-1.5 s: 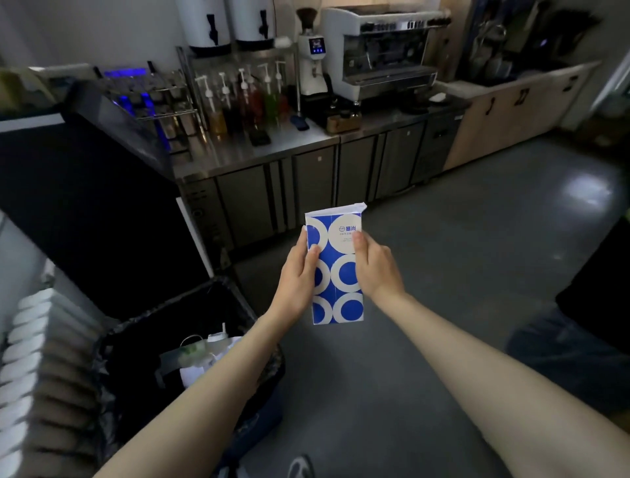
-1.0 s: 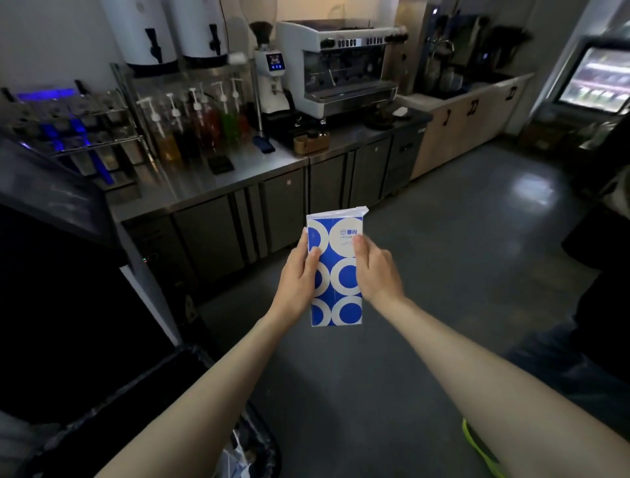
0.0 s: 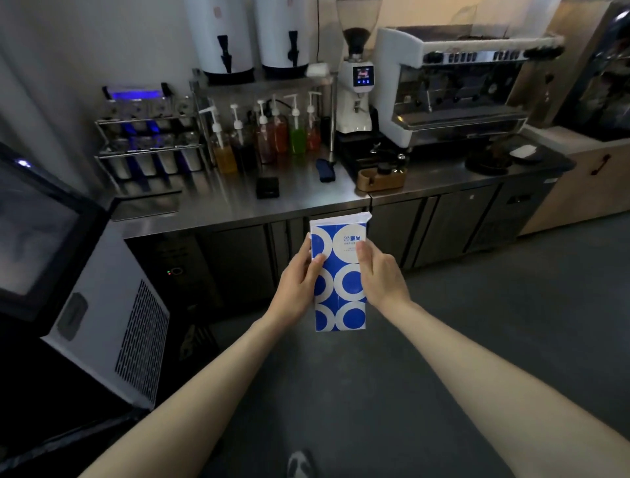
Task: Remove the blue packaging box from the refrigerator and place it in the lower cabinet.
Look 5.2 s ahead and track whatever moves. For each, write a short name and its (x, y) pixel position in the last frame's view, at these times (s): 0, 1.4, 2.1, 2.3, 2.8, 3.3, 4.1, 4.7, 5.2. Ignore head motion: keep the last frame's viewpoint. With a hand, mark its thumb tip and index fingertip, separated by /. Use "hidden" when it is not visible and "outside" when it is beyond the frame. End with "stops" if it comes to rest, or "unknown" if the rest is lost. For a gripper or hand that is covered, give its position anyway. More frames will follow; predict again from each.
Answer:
blue and white carton: (340, 273) (323, 160) (316, 169) stops
left hand: (323, 254)/(320, 237) (316, 157)/(308, 146) (312, 170)/(305, 160) (311, 170)/(304, 160) (313, 170)/(305, 160) (319, 176)/(303, 169) (300, 217)/(299, 215) (293, 239)/(293, 237) (295, 233)/(293, 228)
right hand: (356, 241)/(352, 249) (323, 148)/(327, 149) (319, 160)/(321, 162) (318, 164)/(321, 165) (320, 169)/(322, 166) (330, 186)/(331, 177) (319, 218)/(319, 217) (307, 242)/(308, 238) (301, 238)/(302, 232)

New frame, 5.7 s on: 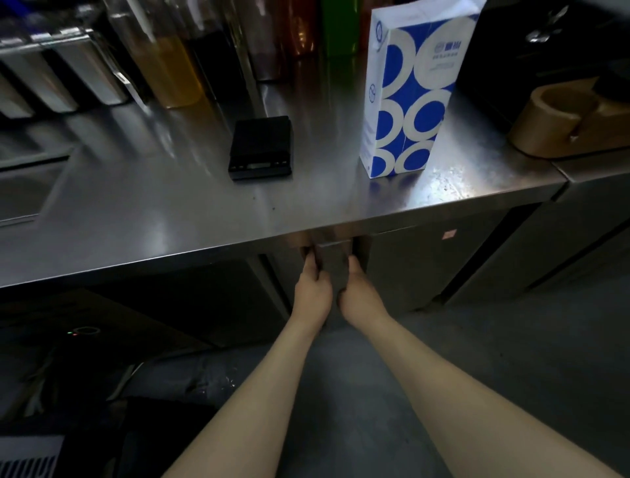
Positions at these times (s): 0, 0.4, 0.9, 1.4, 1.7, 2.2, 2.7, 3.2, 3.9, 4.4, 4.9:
blue and white carton: (413, 91) (413, 91) (413, 91) (413, 91) (413, 91) (413, 91) (413, 91) (413, 91) (416, 87) (461, 132) (437, 258)
stainless steel cabinet door: (413, 264) (419, 287) (495, 323) (562, 323) (571, 311) (607, 319) (583, 305) stops
left hand: (337, 267)/(329, 246) (337, 286)/(345, 303) (520, 391)/(465, 423) outside outside outside (510, 141)/(510, 205) (411, 44)/(352, 66) (414, 54)/(390, 24) (530, 94)/(425, 82) (516, 263)/(413, 214)
right hand: (333, 282)/(340, 260) (350, 325)/(364, 294) (488, 413)/(489, 374) outside outside outside outside (457, 50)/outside (437, 72)/(465, 23) (471, 120)/(511, 47) (464, 289)/(462, 187)

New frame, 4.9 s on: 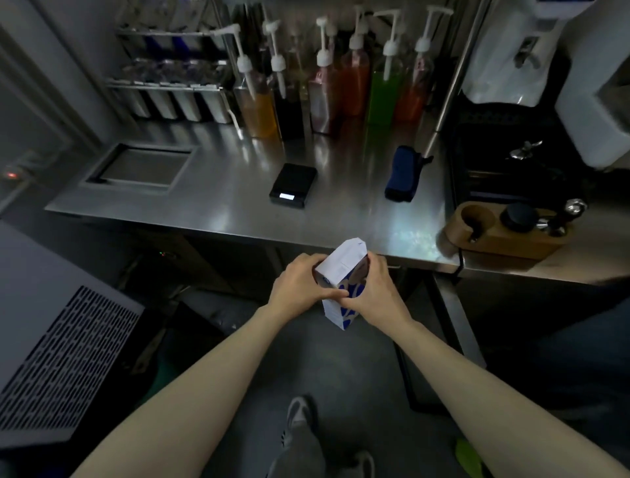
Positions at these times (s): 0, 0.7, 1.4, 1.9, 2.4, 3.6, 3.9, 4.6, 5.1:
blue and white carton: (343, 281) (342, 302) (347, 293) (350, 282) (356, 276) (358, 275) stops
left hand: (349, 292)/(331, 257) (343, 319)/(334, 300) (351, 305)/(342, 288) (356, 291)/(347, 274) (361, 278)/(356, 271) (364, 275)/(357, 268) (364, 278)/(356, 266) (367, 288)/(358, 278) (414, 302)/(409, 289)
right hand: (332, 296)/(362, 251) (338, 320)/(351, 285) (342, 305)/(356, 275) (348, 293)/(362, 265) (363, 282)/(362, 262) (369, 285)/(361, 267) (370, 287)/(362, 270) (369, 300)/(365, 285) (419, 312)/(418, 305)

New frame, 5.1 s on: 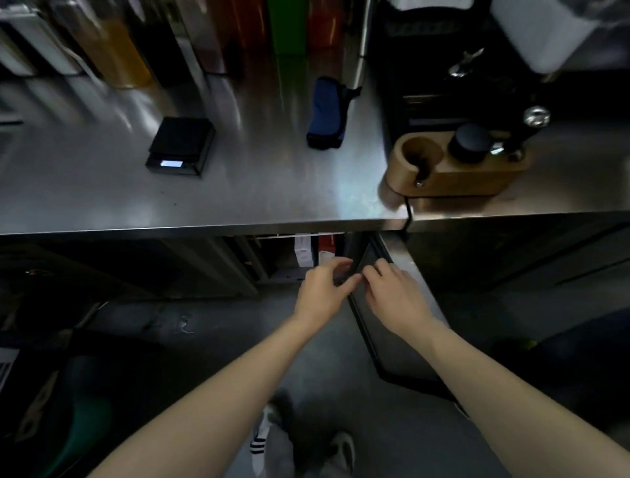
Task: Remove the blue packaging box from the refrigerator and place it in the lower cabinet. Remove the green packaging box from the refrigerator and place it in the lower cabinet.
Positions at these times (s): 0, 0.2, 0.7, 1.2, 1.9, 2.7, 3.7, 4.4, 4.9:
stainless steel cabinet door: (404, 335) (415, 325) (412, 326) (358, 309) (313, 257) (306, 253) hidden hidden hidden
left hand: (359, 276)/(351, 260) (405, 293)/(401, 265) (432, 326)/(429, 289) (361, 326)/(334, 273) (246, 284)/(233, 279) (230, 255)/(232, 256) outside unknown
right hand: (367, 286)/(365, 277) (424, 299)/(428, 295) (447, 349)/(445, 355) (358, 356)/(355, 365) (256, 294)/(241, 286) (253, 260)/(247, 254) outside unknown

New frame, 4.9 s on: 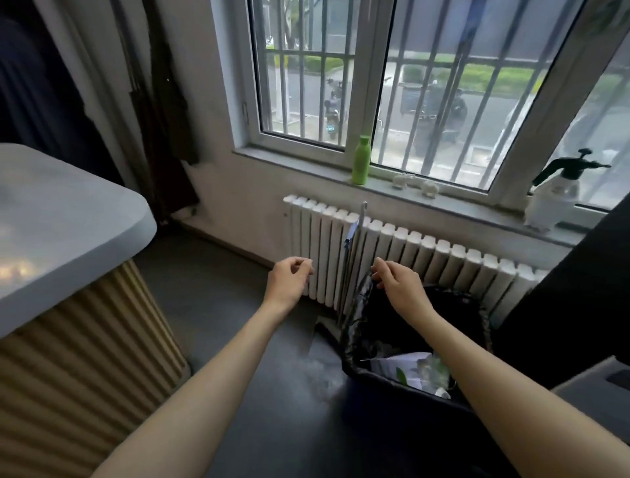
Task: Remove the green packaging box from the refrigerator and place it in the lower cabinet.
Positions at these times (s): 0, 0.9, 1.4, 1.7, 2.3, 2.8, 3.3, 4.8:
left hand: (308, 261)/(314, 268) (235, 193)/(239, 195) (206, 159)/(211, 160) (185, 147)/(191, 151) (145, 138)/(149, 143) (111, 130)/(113, 134) (82, 119)/(85, 123) (97, 114)/(100, 118)
right hand: (377, 259)/(372, 279) (289, 188)/(290, 200) (246, 156)/(248, 168) (219, 140)/(220, 151) (180, 131)/(183, 140) (144, 124)/(146, 132) (122, 114)/(126, 123) (124, 118)/(122, 123)

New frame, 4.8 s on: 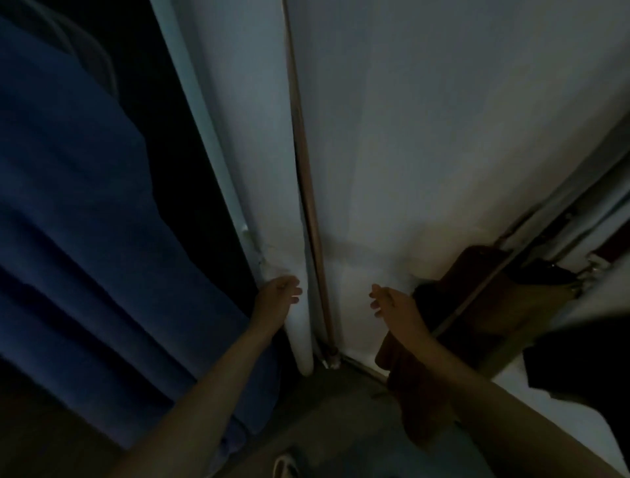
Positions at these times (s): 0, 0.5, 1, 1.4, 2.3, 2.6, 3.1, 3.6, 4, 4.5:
left hand: (293, 281)/(297, 282) (293, 292)/(300, 300) (240, 361)/(249, 366) (200, 430)/(195, 450) outside outside outside outside outside outside
right hand: (374, 285)/(369, 301) (379, 324)/(371, 337) (339, 433)/(329, 447) outside outside outside outside outside outside outside

